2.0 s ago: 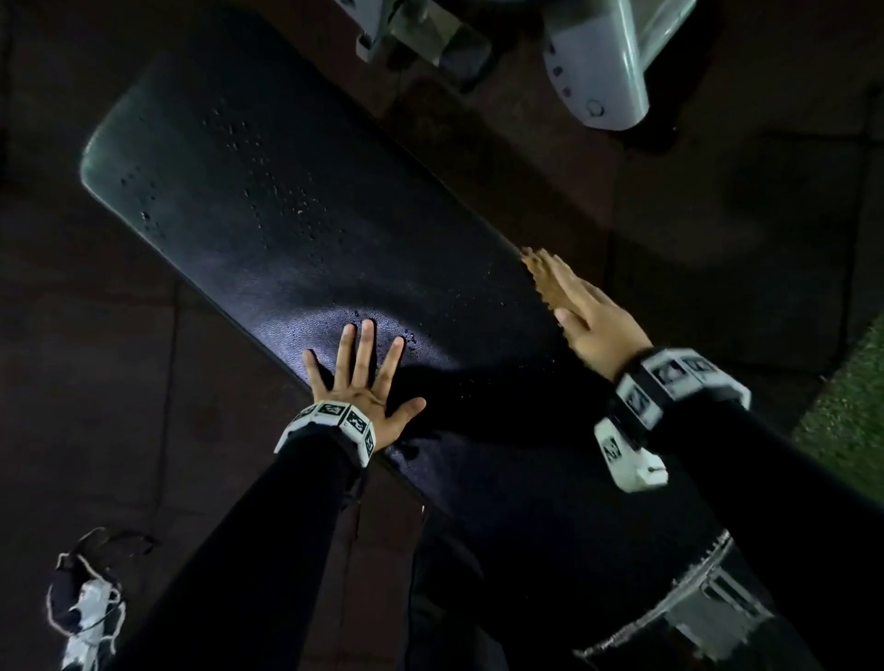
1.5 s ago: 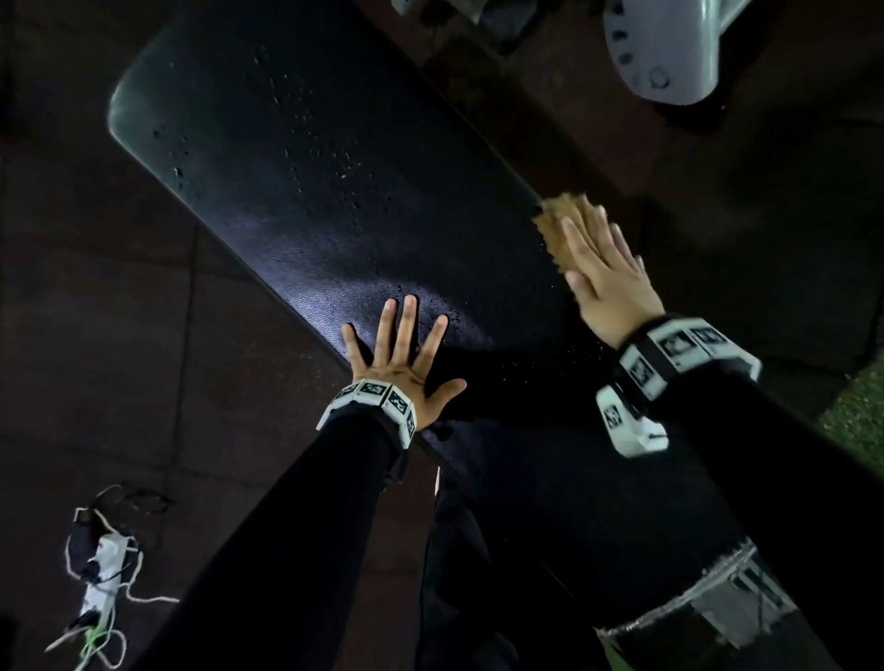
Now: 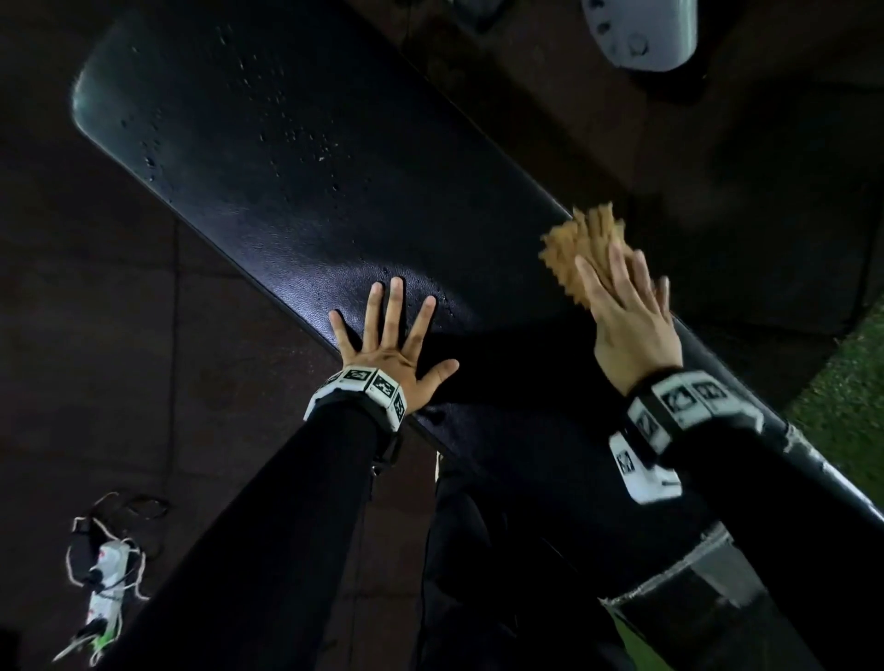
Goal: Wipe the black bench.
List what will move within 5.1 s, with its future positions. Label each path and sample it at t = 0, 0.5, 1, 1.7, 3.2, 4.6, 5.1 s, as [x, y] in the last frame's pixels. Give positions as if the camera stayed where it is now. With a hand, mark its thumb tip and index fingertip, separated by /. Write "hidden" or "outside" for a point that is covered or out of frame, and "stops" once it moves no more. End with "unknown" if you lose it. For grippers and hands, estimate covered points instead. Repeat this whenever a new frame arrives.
tan cleaning cloth: [584, 255] [512, 322] [516, 312] [425, 372] [376, 363] [277, 294] [278, 192]
left hand: [457, 356]/[426, 292] [459, 358]/[428, 292] [582, 342]/[526, 288] [474, 386]/[415, 362] [405, 359]/[342, 357] [287, 279]/[238, 291] [319, 195]/[283, 162]
right hand: [599, 317]/[583, 252] [518, 391]/[507, 338] [620, 326]/[657, 288] [618, 328]/[655, 289] [617, 324]/[654, 280] [493, 236]/[547, 193] [492, 235]/[546, 190]

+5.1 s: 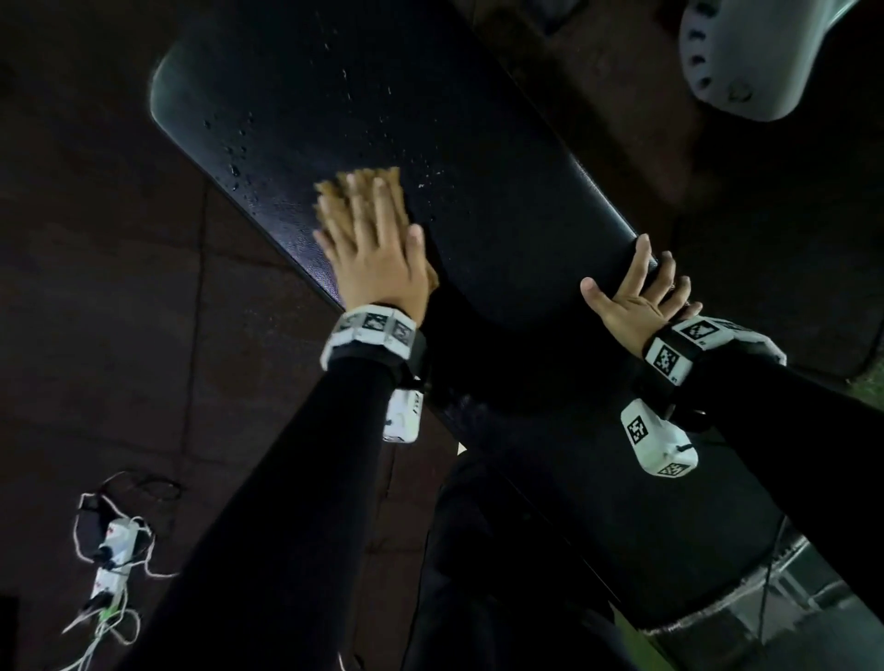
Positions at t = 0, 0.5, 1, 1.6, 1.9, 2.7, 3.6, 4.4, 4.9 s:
tan cleaning cloth: [370, 216] [344, 282] [428, 265] [348, 233] [441, 212] [427, 224] [487, 207] [467, 189] [495, 80]
left hand: [414, 225]/[376, 183] [375, 288]/[335, 255] [471, 281]/[439, 238] [390, 224]/[335, 201] [486, 212]/[437, 174] [330, 179]/[323, 125] [346, 181]/[329, 124] [342, 181]/[327, 123] [307, 144]/[292, 89]
right hand: [582, 280]/[638, 238] [580, 280]/[635, 239] [582, 280]/[637, 238] [581, 278]/[637, 236] [583, 277]/[638, 235] [451, 264]/[459, 206] [492, 268]/[479, 197] [461, 245]/[457, 185] [494, 130]/[512, 55]

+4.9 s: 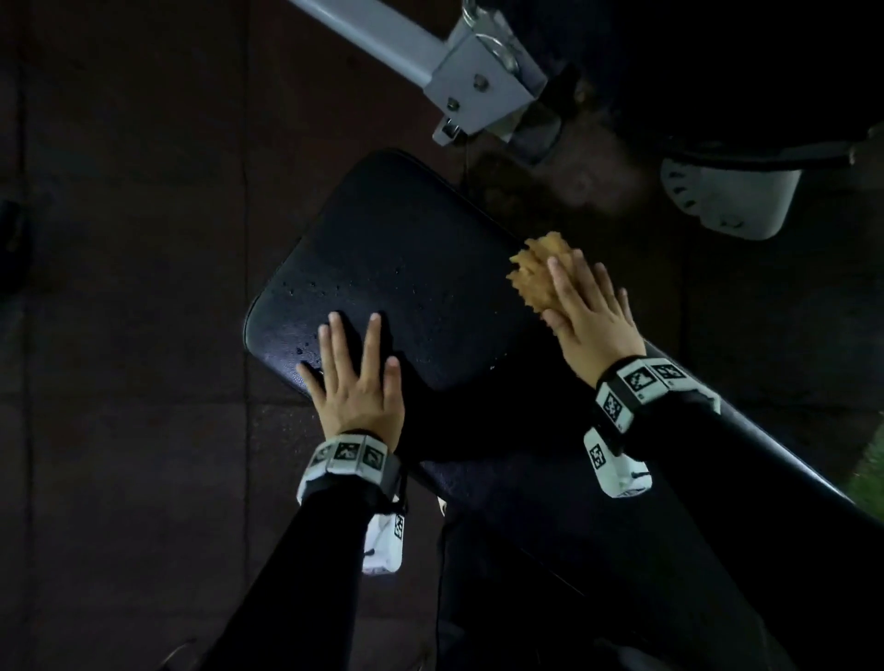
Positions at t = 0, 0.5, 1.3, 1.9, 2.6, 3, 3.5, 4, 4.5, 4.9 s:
tan cleaning cloth: [543, 274] [616, 323] [536, 270] [349, 174] [399, 164] [414, 272] [378, 166] [422, 318] [419, 303] [287, 309]
left hand: [391, 355]/[372, 312] [359, 314]/[308, 276] [363, 313]/[313, 271] [359, 313]/[309, 274] [358, 312]/[309, 274] [359, 312]/[311, 272] [358, 313]/[309, 274] [356, 311]/[305, 273] [490, 322]/[435, 284] [347, 309]/[285, 283]
right hand: [548, 310]/[556, 256] [616, 339]/[632, 308] [535, 310]/[552, 258] [365, 215]/[338, 165] [412, 198]/[399, 149] [445, 315]/[413, 271] [399, 208]/[373, 158] [472, 341]/[475, 292] [504, 330]/[519, 281] [504, 333]/[518, 282]

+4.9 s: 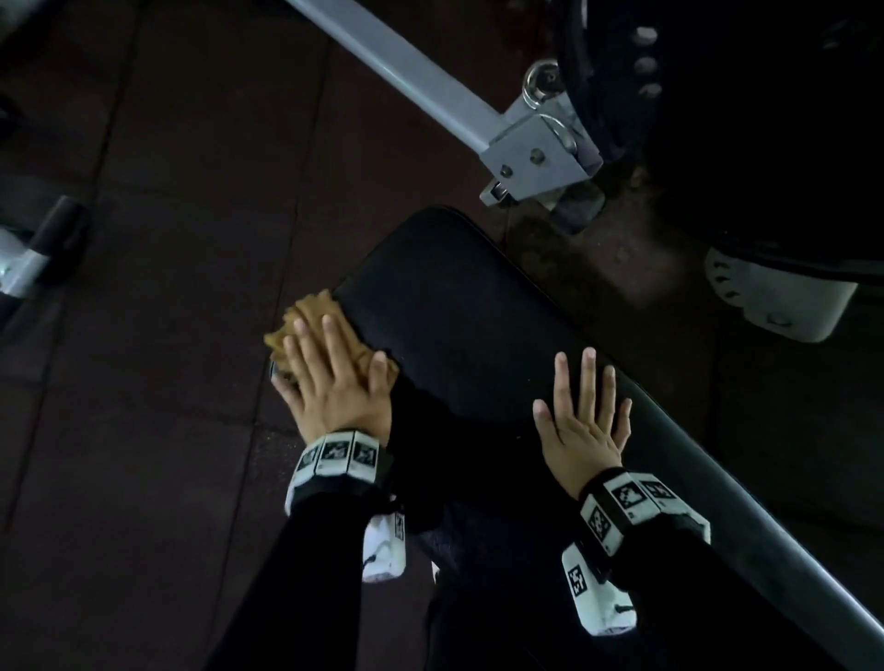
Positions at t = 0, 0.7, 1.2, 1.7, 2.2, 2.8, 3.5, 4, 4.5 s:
tan cleaning cloth: [320, 346] [374, 313] [380, 396] [315, 404] [400, 515] [313, 425] [292, 400] [323, 331] [354, 266]
left hand: [380, 355]/[324, 320] [424, 338]/[388, 294] [450, 423]/[417, 387] [360, 416]/[316, 391] [432, 516]/[374, 513] [335, 415]/[284, 417] [327, 388]/[264, 392] [329, 293]/[316, 290] [360, 277]/[343, 254]

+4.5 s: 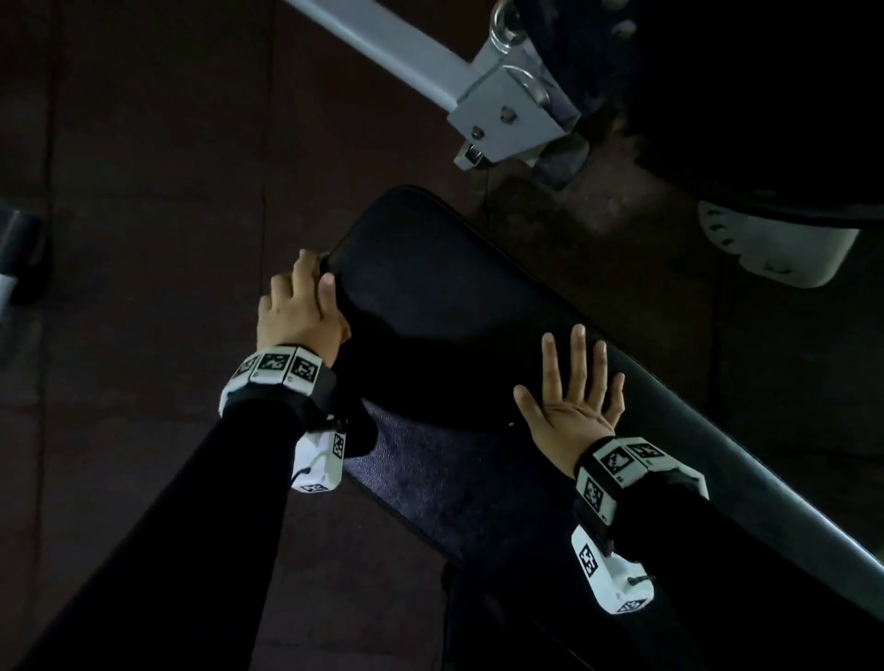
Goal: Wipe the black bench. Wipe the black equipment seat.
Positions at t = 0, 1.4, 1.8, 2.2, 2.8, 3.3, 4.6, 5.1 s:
tan cleaning cloth: [320, 263] [557, 327] [629, 367] [594, 359] [712, 433] outside hidden hidden
left hand: [328, 276]/[307, 251] [612, 340]/[603, 314] [614, 372]/[612, 320] [511, 413]/[503, 359] [521, 419]/[502, 361] [684, 555]/[695, 480] unknown
right hand: [512, 389]/[543, 333] [691, 439]/[705, 404] [690, 426]/[708, 391] [573, 356]/[601, 316] [703, 444]/[691, 384] outside unknown

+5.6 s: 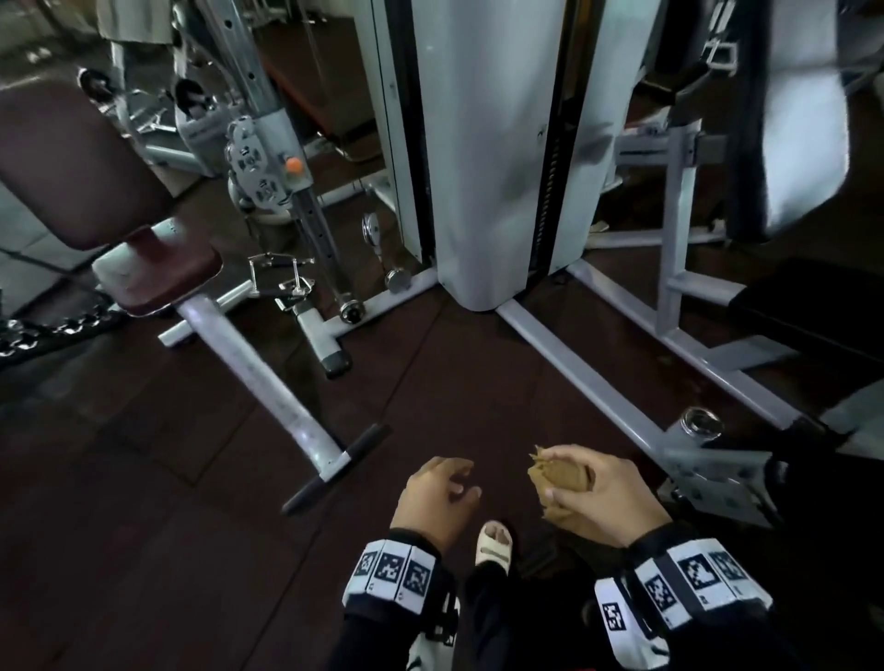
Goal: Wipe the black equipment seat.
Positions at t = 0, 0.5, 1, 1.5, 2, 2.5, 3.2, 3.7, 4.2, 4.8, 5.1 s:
tan cleaning cloth: [561, 488] [568, 336] [585, 270] [634, 251] [746, 234] [837, 235] outside [883, 290] outside [881, 317] [851, 329]
left hand: [478, 489]/[477, 465] [500, 336]/[500, 322] [536, 264]/[545, 256] [591, 233]/[602, 230] [698, 222]/[709, 222] [795, 217]/[809, 218] [864, 221]/[876, 227] [863, 271]/[875, 277] [816, 313]/[849, 305] [810, 316]/[850, 299] [811, 314]/[850, 297]
right hand: [547, 499]/[538, 462] [554, 346]/[556, 312] [576, 273]/[582, 254] [620, 253]/[638, 234] [730, 237]/[752, 219] [817, 237]/[848, 224] outside [862, 289]/outside [842, 335]/[880, 327] [842, 313]/[869, 310] [818, 332]/[848, 320]

